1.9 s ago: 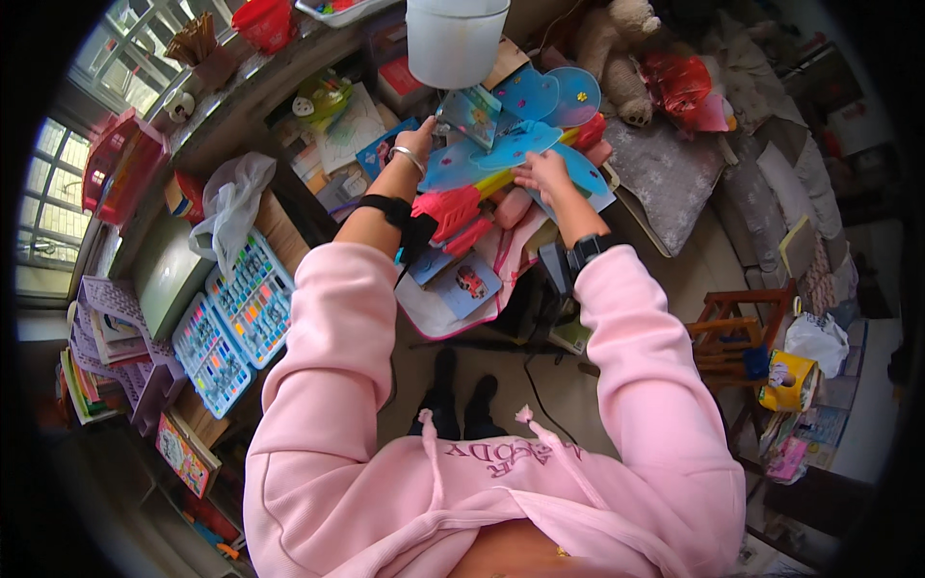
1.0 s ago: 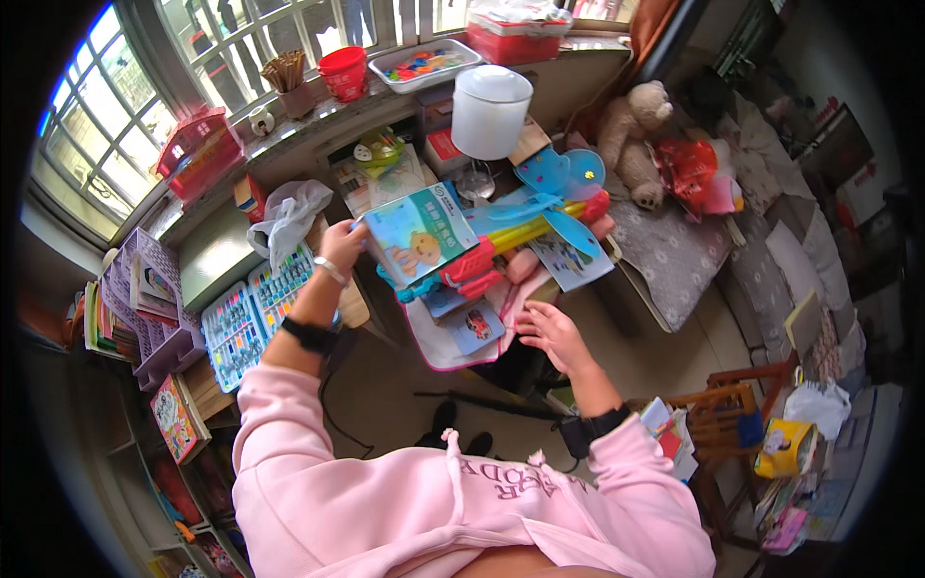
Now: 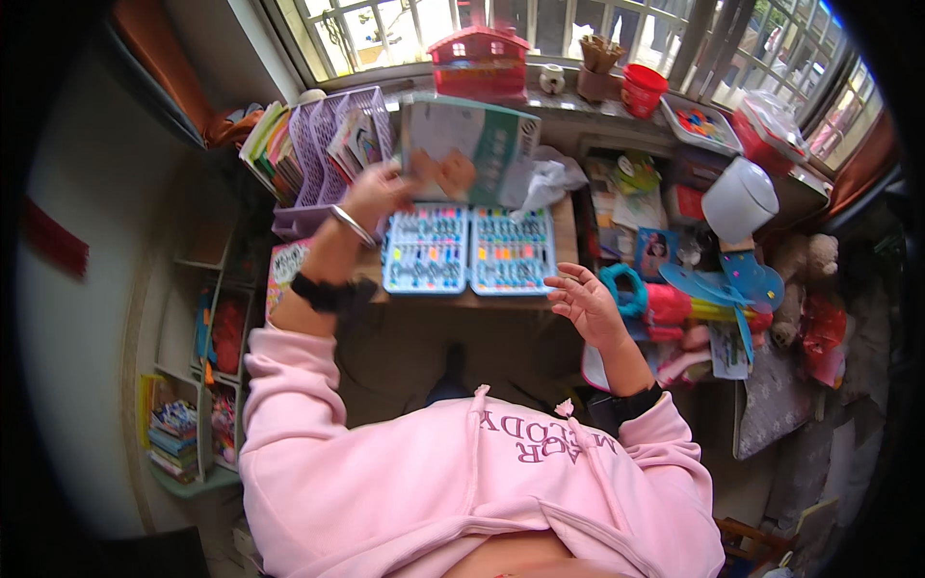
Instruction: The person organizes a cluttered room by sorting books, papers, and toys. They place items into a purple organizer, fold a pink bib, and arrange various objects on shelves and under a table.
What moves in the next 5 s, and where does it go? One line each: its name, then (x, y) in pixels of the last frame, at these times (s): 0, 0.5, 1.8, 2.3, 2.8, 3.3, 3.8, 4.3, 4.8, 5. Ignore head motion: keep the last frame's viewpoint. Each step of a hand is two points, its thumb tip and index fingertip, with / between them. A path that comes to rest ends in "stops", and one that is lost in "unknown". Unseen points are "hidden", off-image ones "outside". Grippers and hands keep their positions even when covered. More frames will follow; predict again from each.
teal book with baby on cover: (468, 152) (388, 42) (379, 75) (397, 68) (411, 65) (412, 64) (413, 69) (413, 70) (374, 56) (361, 71)
left hand: (416, 177)/(418, 183) (359, 42)/(358, 42) (351, 69)/(357, 64) (366, 60)/(372, 53) (387, 58)/(383, 50) (378, 51)/(371, 47) (386, 57)/(379, 58) (394, 65)/(393, 66) (355, 60)/(355, 62) (347, 74)/(348, 74)
right hand: (573, 281)/(563, 267) (534, 233)/(536, 229) (516, 223)/(518, 218) (517, 226)/(518, 223) (521, 231)/(520, 227) (537, 259)/(541, 259) (546, 273)/(550, 273) (548, 261)/(552, 260) (550, 268)/(556, 266) (543, 258)/(548, 256)

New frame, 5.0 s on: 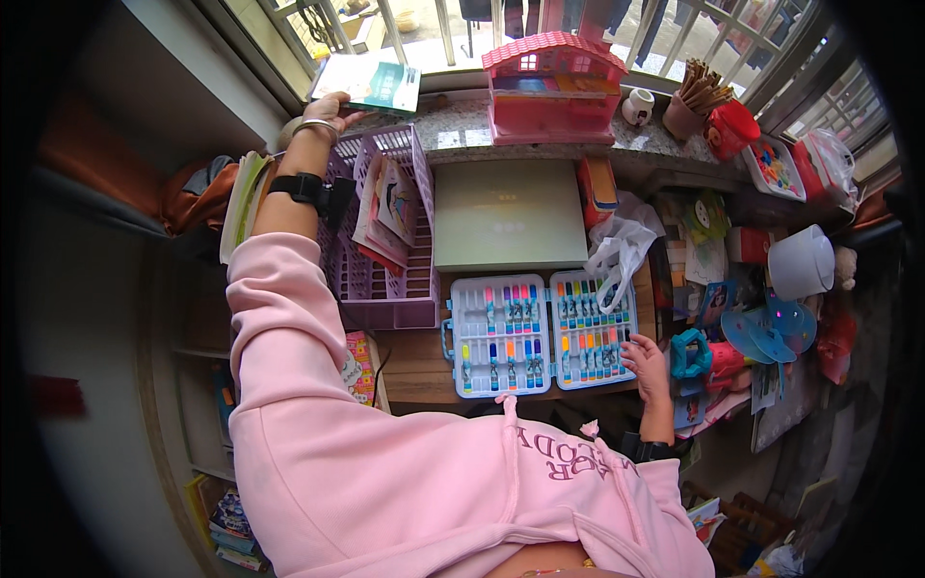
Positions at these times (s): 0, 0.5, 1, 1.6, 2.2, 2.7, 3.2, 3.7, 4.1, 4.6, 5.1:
teal book with baby on cover: (367, 84) (395, 108) (407, 94) (438, 114) stops
blue butterfly wings: (772, 331) (772, 331) (772, 331) (772, 331) (772, 331) (772, 331) (769, 335) (807, 391) (796, 462) (788, 485) (789, 529)
pink and yellow water gun: (727, 360) (727, 360) (727, 360) (727, 360) (727, 360) (727, 360) (727, 360) (739, 348) (732, 335) (749, 334) (702, 458)
left hand: (348, 92)/(349, 90) (358, 94)/(355, 99) (346, 103)/(347, 103) (414, 65)/(416, 65) (659, 388)/(655, 382) (675, 367)/(667, 367) (675, 381)/(670, 376) (725, 371)/(729, 348) (734, 350)/(734, 334) (744, 358)/(750, 336) (675, 499)/(688, 479)
right hand: (630, 346)/(632, 337) (631, 349)/(632, 340) (628, 347)/(629, 337) (679, 381)/(678, 376) (708, 415)/(706, 411) (778, 418)/(770, 412) (772, 344)/(773, 340) (799, 438)/(803, 427) (771, 511)/(777, 504) (758, 530)/(765, 523) (741, 565)/(749, 557)

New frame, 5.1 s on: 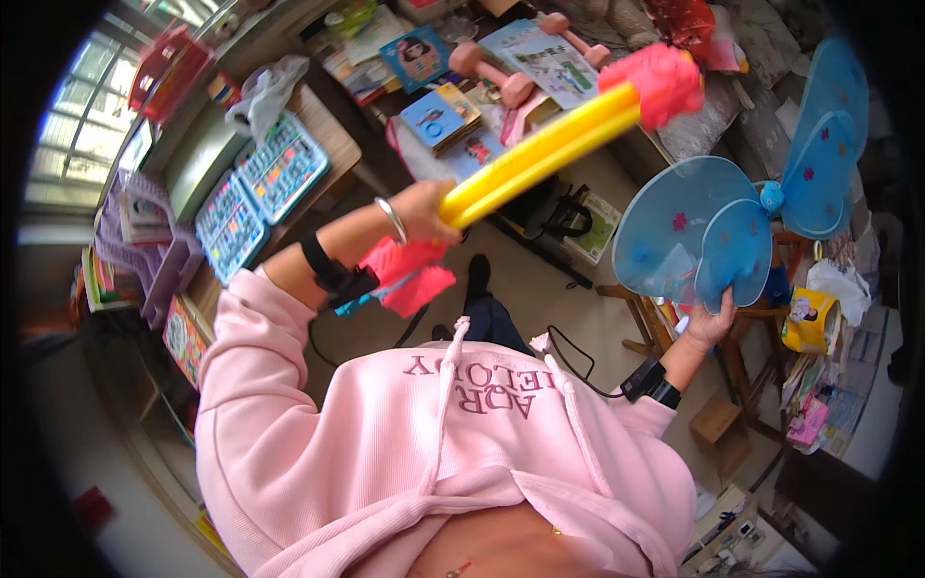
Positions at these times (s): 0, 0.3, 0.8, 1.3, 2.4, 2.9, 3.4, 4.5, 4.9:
blue butterfly wings: (769, 199) (729, 179) (616, 106) (546, 114) (516, 136) (491, 152) (487, 186) (314, 230) (265, 231)
pink and yellow water gun: (499, 181) (413, 285) (356, 273) (299, 240) (212, 209) (232, 210) (237, 208) (237, 261) (237, 261)
left hand: (452, 237)/(455, 204) (387, 315)/(381, 294) (335, 303)/(327, 281) (284, 268)/(275, 250) (192, 237)/(183, 235) (217, 235)/(213, 225) (217, 234)/(210, 226) (269, 284)/(284, 276) (258, 279)/(259, 262)
right hand: (730, 288)/(736, 270) (687, 281)/(687, 257) (621, 180)/(618, 169) (576, 179)/(578, 169) (546, 204)/(551, 190) (504, 214)/(513, 209) (499, 239)/(509, 224) (346, 241)/(340, 232) (264, 255)/(262, 245)

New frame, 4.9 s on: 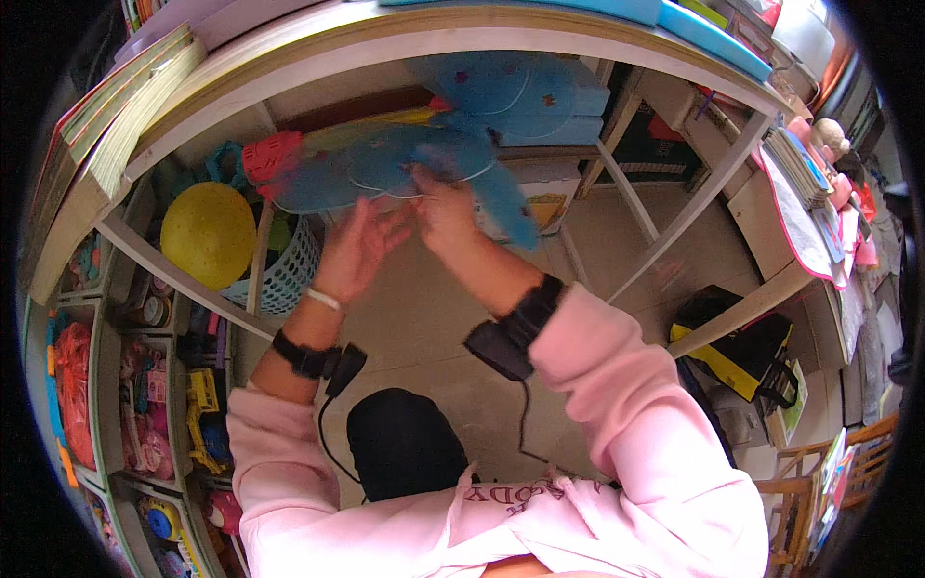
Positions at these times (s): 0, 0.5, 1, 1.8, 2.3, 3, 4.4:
blue butterfly wings: (448, 133) (377, 138) (376, 102) (387, 116) (428, 123) stops
left hand: (356, 206)/(380, 184) (275, 207)/(281, 192) (267, 138)/(265, 123) (336, 141)/(333, 134) (376, 178)/(373, 185) (748, 197)/(739, 206) (789, 202)/(811, 193)
right hand: (411, 167)/(418, 152) (497, 192)/(501, 183) (459, 78)/(463, 67) (453, 149)/(470, 127) (786, 320)/(754, 267) (861, 240)/(853, 243) (846, 235)/(845, 223)

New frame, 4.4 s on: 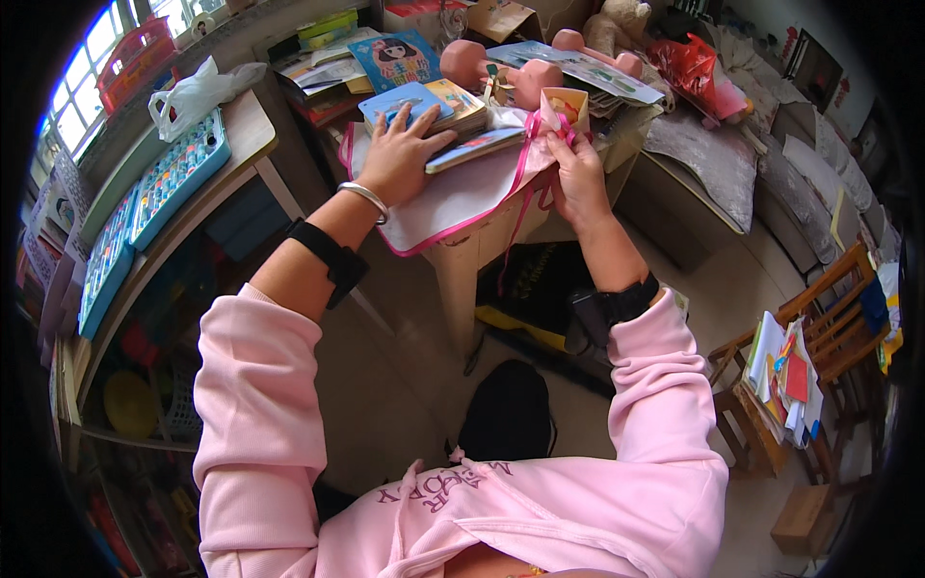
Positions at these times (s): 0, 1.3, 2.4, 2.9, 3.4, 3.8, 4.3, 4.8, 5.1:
pink bib with cartoon print: (462, 188) (504, 291) (313, 369) (293, 335) (274, 330) (298, 328) (292, 330) (373, 347) (384, 356)
left hand: (423, 168)/(454, 132) (453, 152)/(480, 136) (314, 372)/(331, 360) (213, 352)/(213, 336) (193, 373)/(188, 364) (221, 368)/(220, 361) (250, 352)/(243, 332) (323, 358)/(315, 321) (283, 372)/(293, 361)
right hand: (549, 135)/(548, 119) (542, 334)/(560, 310) (354, 306)/(354, 288) (354, 294)/(348, 284) (347, 297)/(347, 288) (344, 295)/(342, 280) (350, 273)/(347, 262) (347, 306)/(336, 285) (341, 370)/(323, 365)

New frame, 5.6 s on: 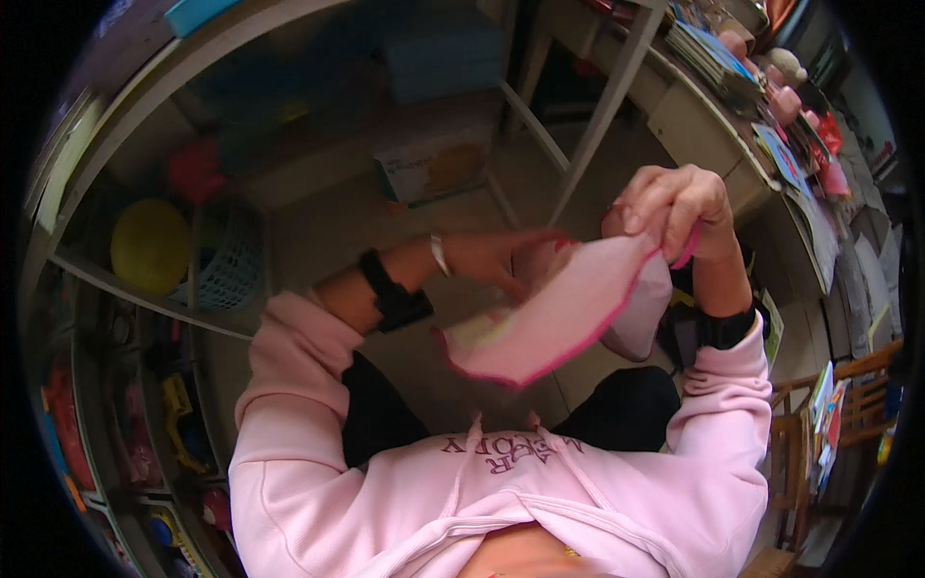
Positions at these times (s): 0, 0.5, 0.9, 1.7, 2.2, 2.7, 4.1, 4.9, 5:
pink bib with cartoon print: (564, 303) (496, 223) (515, 197) (484, 204) (471, 223) (558, 235) (471, 222) (436, 234) (425, 230)
left hand: (527, 291)/(559, 247) (377, 194)/(387, 161) (369, 205)/(379, 171) (289, 152)/(292, 138) (323, 172)/(325, 153) (492, 242)/(494, 226) (488, 163)/(482, 149) (425, 158)/(418, 165) (390, 126)/(393, 128)
right hand: (664, 240)/(674, 251) (638, 166)/(630, 154) (665, 136)/(660, 125) (666, 174)/(660, 166) (620, 189)/(616, 177) (627, 164)/(625, 166) (520, 171)/(514, 151) (466, 217)/(460, 202) (462, 208)/(453, 194)

